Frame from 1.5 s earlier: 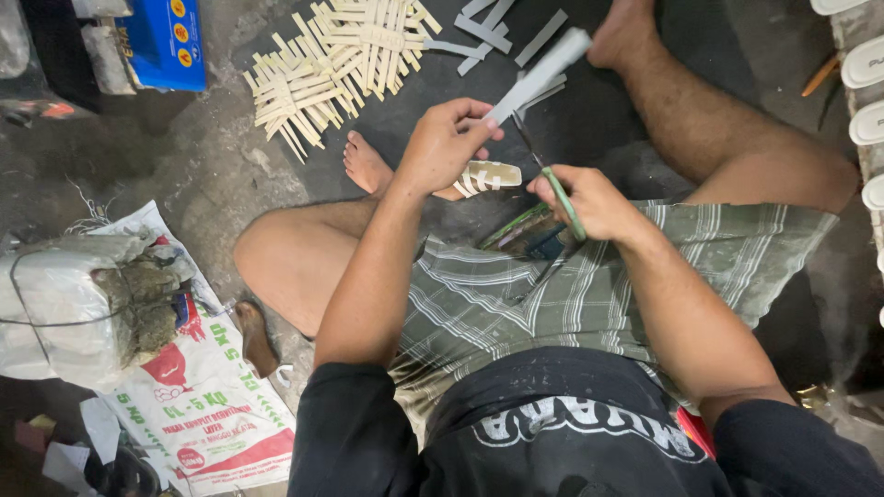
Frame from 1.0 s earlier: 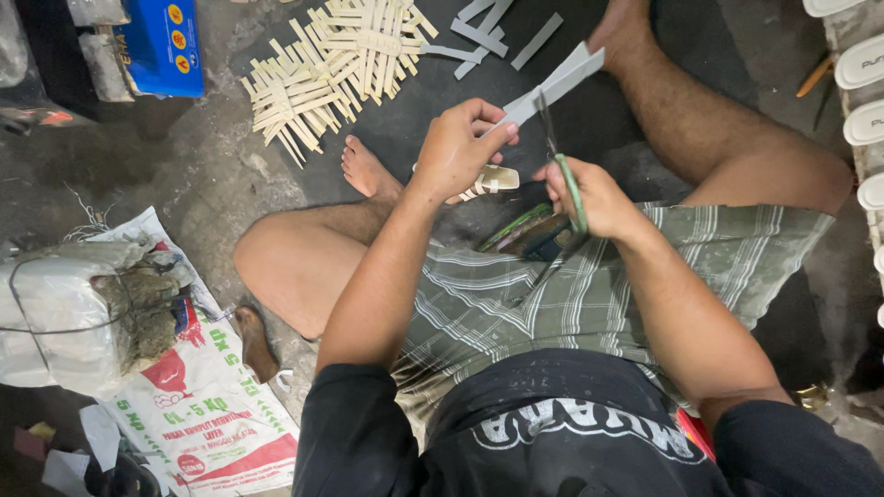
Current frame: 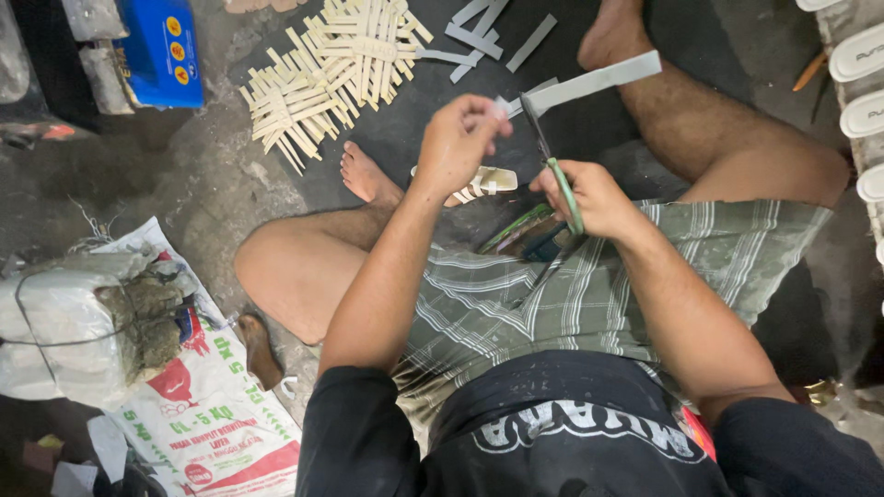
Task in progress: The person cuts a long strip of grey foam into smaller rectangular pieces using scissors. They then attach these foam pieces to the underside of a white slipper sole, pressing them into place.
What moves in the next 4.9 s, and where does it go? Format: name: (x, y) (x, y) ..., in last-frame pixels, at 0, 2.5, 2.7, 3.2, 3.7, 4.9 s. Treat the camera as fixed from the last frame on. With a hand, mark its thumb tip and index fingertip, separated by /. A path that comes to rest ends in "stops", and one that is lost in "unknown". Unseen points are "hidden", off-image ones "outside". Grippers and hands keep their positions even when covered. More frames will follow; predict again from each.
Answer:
grey foam strip: (591, 83) (589, 71) (574, 79) (609, 104) (681, 154) (592, 204)
white strapped slipper: (481, 181) (526, 189) (519, 186) (495, 132) (583, 199) (575, 208)
brown wooden shoe last: hidden hidden hidden (390, 176) hidden (532, 180)
left hand: (500, 108)/(500, 101) (517, 162)/(502, 190) (494, 162)/(490, 180) (490, 127)/(407, 133) (532, 199)/(477, 180) (544, 207)/(485, 188)
right hand: (542, 176)/(538, 191) (604, 24)/(604, 6) (603, 28)/(603, 9) (642, 48)/(652, 27) (691, 172)/(712, 142) (648, 202)/(652, 156)

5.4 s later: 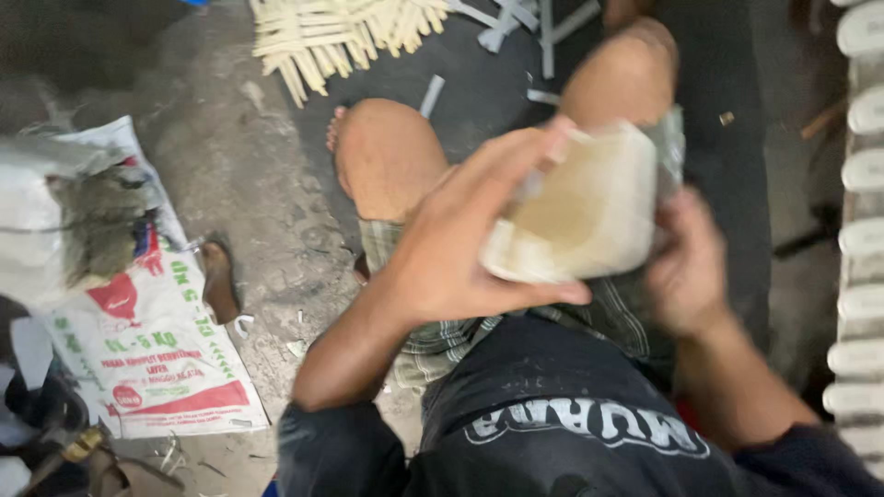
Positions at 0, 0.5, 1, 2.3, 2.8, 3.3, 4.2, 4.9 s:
white strapped slipper: (573, 207) (357, 160) (477, 145) hidden hidden hidden hidden hidden
brown wooden shoe last: (488, 209) (488, 228) (533, 306) (553, 254) (553, 254) (553, 254) (534, 158) (574, 264)
white slipper sole: hidden hidden hidden hidden hidden hidden (429, 144) (502, 192)
left hand: (571, 289)/(544, 132) (276, 188)/(368, 117) (361, 100)/(533, 94) (519, 77)/(500, 52) (520, 77)/(497, 55) (607, 150)/(600, 64) (424, 190)/(479, 133) (477, 199)/(571, 181)
right hand: (642, 242)/(639, 173) (520, 334)/(515, 241) (537, 302)/(522, 251) unknown

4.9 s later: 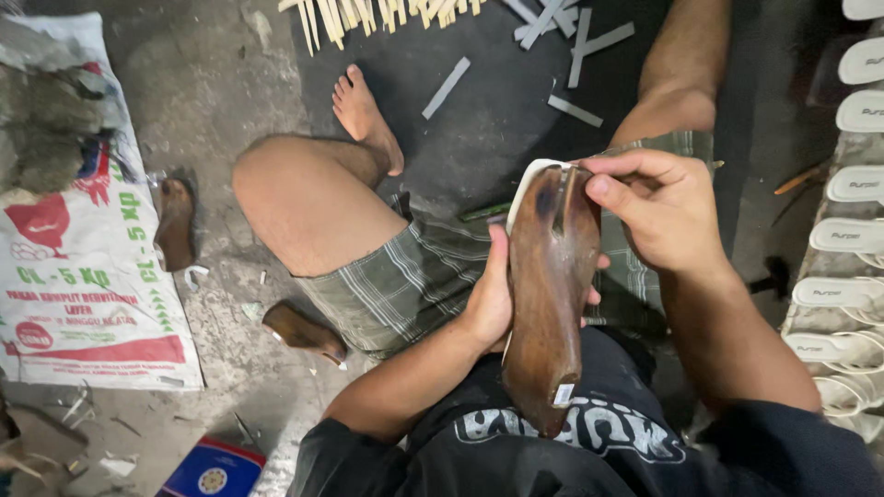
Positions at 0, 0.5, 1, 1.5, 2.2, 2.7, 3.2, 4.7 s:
brown wooden shoe last: (550, 297) (558, 321) (545, 315) (545, 307) (543, 324) (537, 327) (541, 329) (544, 333)
white slipper sole: (517, 221) (493, 212) (451, 185) (463, 200) (521, 265) (514, 254) (518, 262) (512, 297)
white woven strap upper: hidden hidden hidden (531, 14) (582, 328) (574, 345) (569, 362) (553, 402)
left hand: (488, 223)/(590, 230) (527, 231)/(512, 204) (485, 194)/(467, 180) (495, 211)/(479, 193) (506, 319)/(538, 250) (538, 309)/(542, 255) (537, 339)/(556, 291) (549, 397)/(565, 392)
right hand: (599, 181)/(592, 166) (549, 126)/(540, 129) (498, 39)/(502, 34) (539, 17)/(544, 6) (582, 398)/(566, 361) (592, 403)/(570, 369) (613, 316)/(598, 302) (623, 362)/(652, 348)

